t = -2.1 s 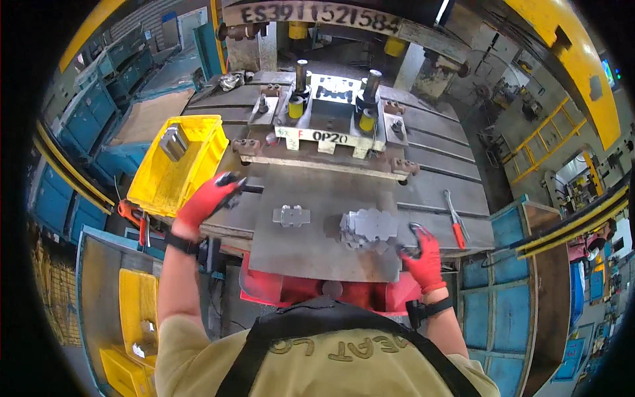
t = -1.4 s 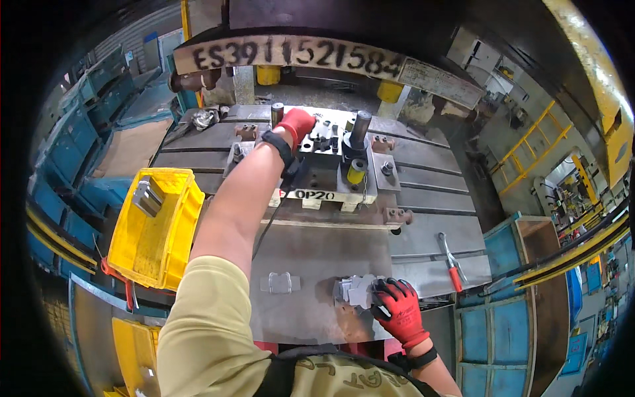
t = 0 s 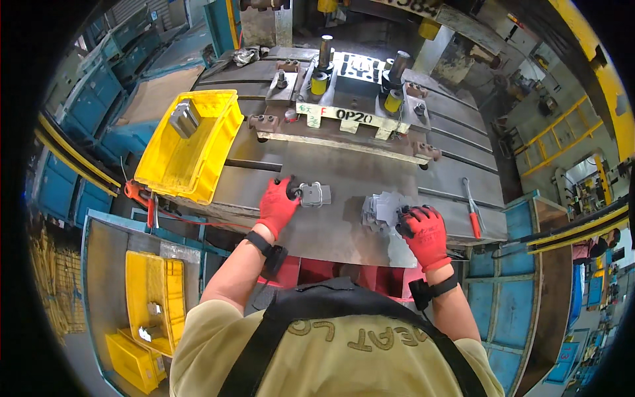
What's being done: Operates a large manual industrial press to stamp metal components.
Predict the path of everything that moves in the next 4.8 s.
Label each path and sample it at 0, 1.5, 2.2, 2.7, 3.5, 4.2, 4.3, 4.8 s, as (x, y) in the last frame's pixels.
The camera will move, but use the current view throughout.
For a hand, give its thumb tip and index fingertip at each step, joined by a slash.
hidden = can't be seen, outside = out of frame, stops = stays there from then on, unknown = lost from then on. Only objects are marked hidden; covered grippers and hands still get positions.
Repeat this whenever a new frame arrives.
notched sheet metal plate: (389, 207) (365, 74) (360, 67) (360, 67) (360, 67) (360, 67) (361, 72) (359, 48)
left hand: (307, 199)/(299, 179) (266, 268)/(265, 272) (274, 262)/(277, 257) (272, 255)/(273, 248) (267, 255)/(269, 251) (350, 74)/(340, 74) (362, 70)/(347, 69) (363, 50)/(362, 54)
right hand: (413, 233)/(413, 218) (378, 97)/(384, 86) (426, 290)/(418, 296) (421, 278)/(414, 278) (432, 278)/(437, 273) (407, 237)/(408, 222) (406, 244)/(407, 230) (404, 249)/(408, 231)

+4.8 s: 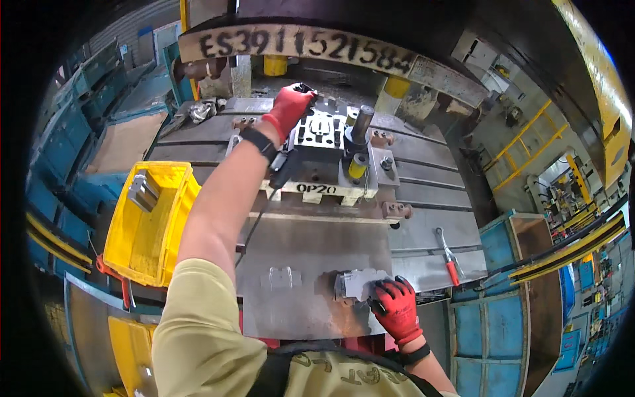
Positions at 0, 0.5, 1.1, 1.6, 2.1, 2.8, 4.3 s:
notched sheet metal plate: (317, 101) (279, 263) (281, 277) stops
notched sheet metal plate: (363, 284) (361, 279) (366, 252) (328, 122) (322, 129) (317, 118) (317, 118)
left hand: (322, 100)/(321, 103) (270, 250)/(274, 247) (265, 260)/(257, 244) (220, 322)/(222, 322) (240, 331)/(242, 334) (253, 328)/(253, 319) (224, 302)/(224, 298)
right hand: (382, 304)/(384, 288) (388, 290)/(386, 273) (394, 257)/(391, 238) (349, 129)/(349, 122) (342, 148)/(338, 136) (419, 324)/(419, 326) (434, 300)/(440, 299)

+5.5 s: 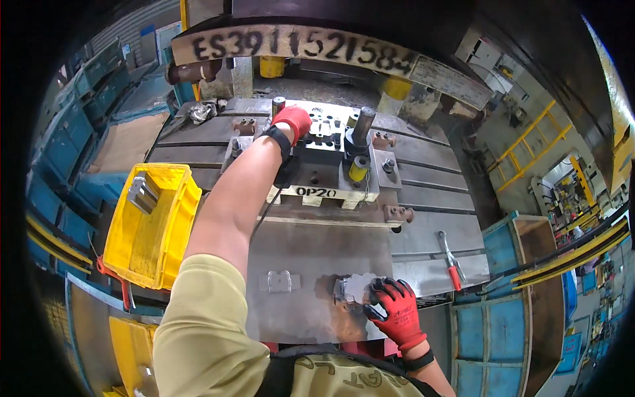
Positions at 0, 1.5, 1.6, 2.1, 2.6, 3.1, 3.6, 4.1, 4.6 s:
notched sheet metal plate: (320, 127) (278, 284) stops
notched sheet metal plate: (361, 288) (361, 165) (341, 138) (322, 131) (320, 131) (316, 126) (327, 128) (316, 127) (316, 127)
left hand: (313, 123)/(309, 124) (229, 280)/(232, 278) (218, 302)/(222, 300) (252, 350)/(255, 352) (250, 331)/(249, 334) (248, 329)/(247, 329) (260, 342)/(258, 346) (248, 341)/(250, 345) (258, 325)/(259, 315)
right hand: (377, 313)/(384, 293) (393, 178)/(390, 156) (375, 149)/(373, 132) (347, 141)/(345, 132) (339, 158)/(346, 142) (384, 186)/(387, 173) (323, 147)/(337, 128) (385, 205)/(391, 184) (409, 318)/(403, 315)

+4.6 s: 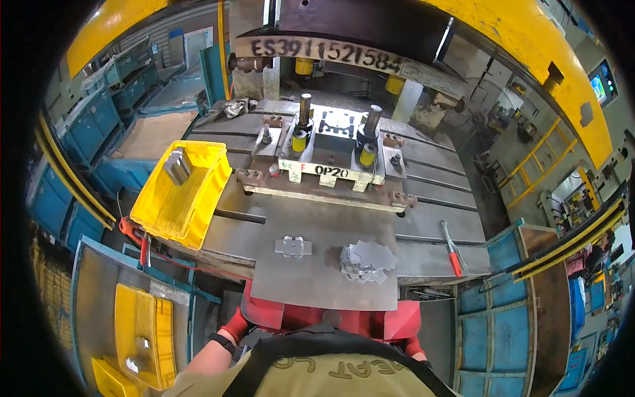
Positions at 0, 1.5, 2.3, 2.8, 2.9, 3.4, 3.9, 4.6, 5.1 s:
notched sheet metal plate: (338, 122) (338, 122) (342, 129) (348, 110) (334, 119) (300, 214) (297, 244) stops
notched sheet metal plate: (370, 257) (370, 257) (370, 257) (370, 257) (370, 257) (370, 256) (388, 238) (353, 123) (345, 129)
left hand: (265, 311)/(267, 302) (257, 217)/(258, 219) (334, 124)/(334, 124) (343, 111)/(345, 102) (336, 136)/(341, 120) (293, 230)/(294, 211) (297, 248)/(287, 231) (228, 298)/(230, 296) (258, 334)/(256, 337)
right hand: (414, 320)/(408, 317) (406, 282)/(421, 260) (378, 304)/(383, 283) (379, 300)/(383, 278) (378, 298)/(384, 277) (396, 286)/(396, 266) (414, 256)/(417, 234) (376, 130)/(375, 120) (368, 148)/(370, 137)

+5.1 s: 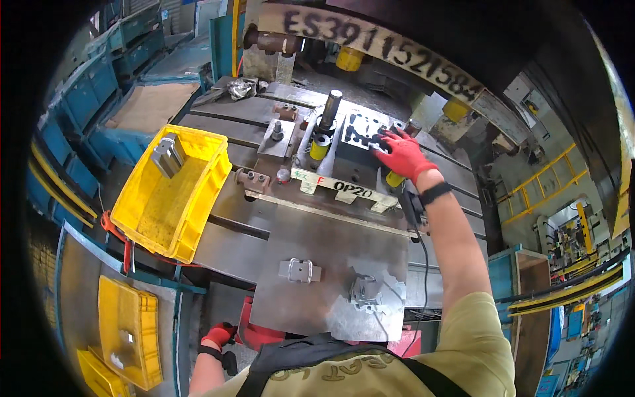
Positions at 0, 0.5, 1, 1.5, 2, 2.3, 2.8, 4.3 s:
notched sheet metal plate: (365, 132) (361, 124) (361, 124) (361, 124) (361, 124) (361, 124) (360, 128) (298, 239)
left hand: (243, 328)/(241, 330) (253, 318)/(257, 309) (256, 306)/(253, 296) (257, 299)/(257, 292) (241, 303)/(240, 298) (254, 223)/(252, 225) (369, 132)/(352, 120) (295, 239)/(291, 225)
right hand: (385, 154)/(388, 141) (439, 317)/(441, 318) (404, 333)/(400, 333) (405, 326)/(401, 327) (426, 322)/(429, 324) (413, 293)/(425, 277) (381, 309)/(393, 287) (396, 292)/(399, 271)

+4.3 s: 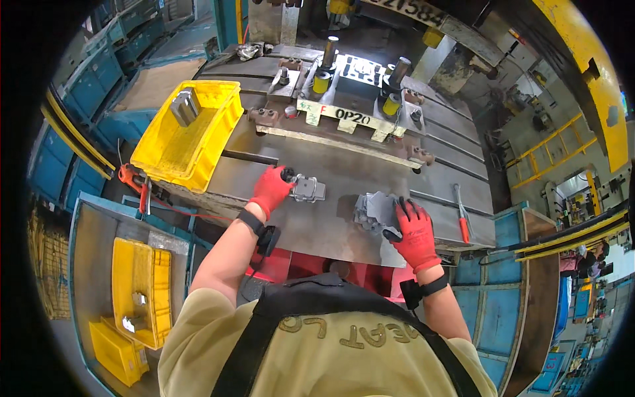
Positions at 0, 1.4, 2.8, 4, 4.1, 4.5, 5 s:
notched sheet metal plate: (382, 208) (366, 80) (361, 79) (359, 69) stops
left hand: (303, 185)/(299, 172) (254, 295)/(251, 299) (254, 290)/(259, 296) (268, 246)/(265, 234) (269, 244)/(265, 232) (271, 243)/(267, 231) (274, 252)/(270, 237)
right hand: (402, 233)/(405, 209) (391, 91)/(389, 81) (380, 97)/(382, 88) (399, 290)/(401, 276) (399, 288)/(403, 274) (399, 286)/(402, 274) (414, 277)/(409, 276)

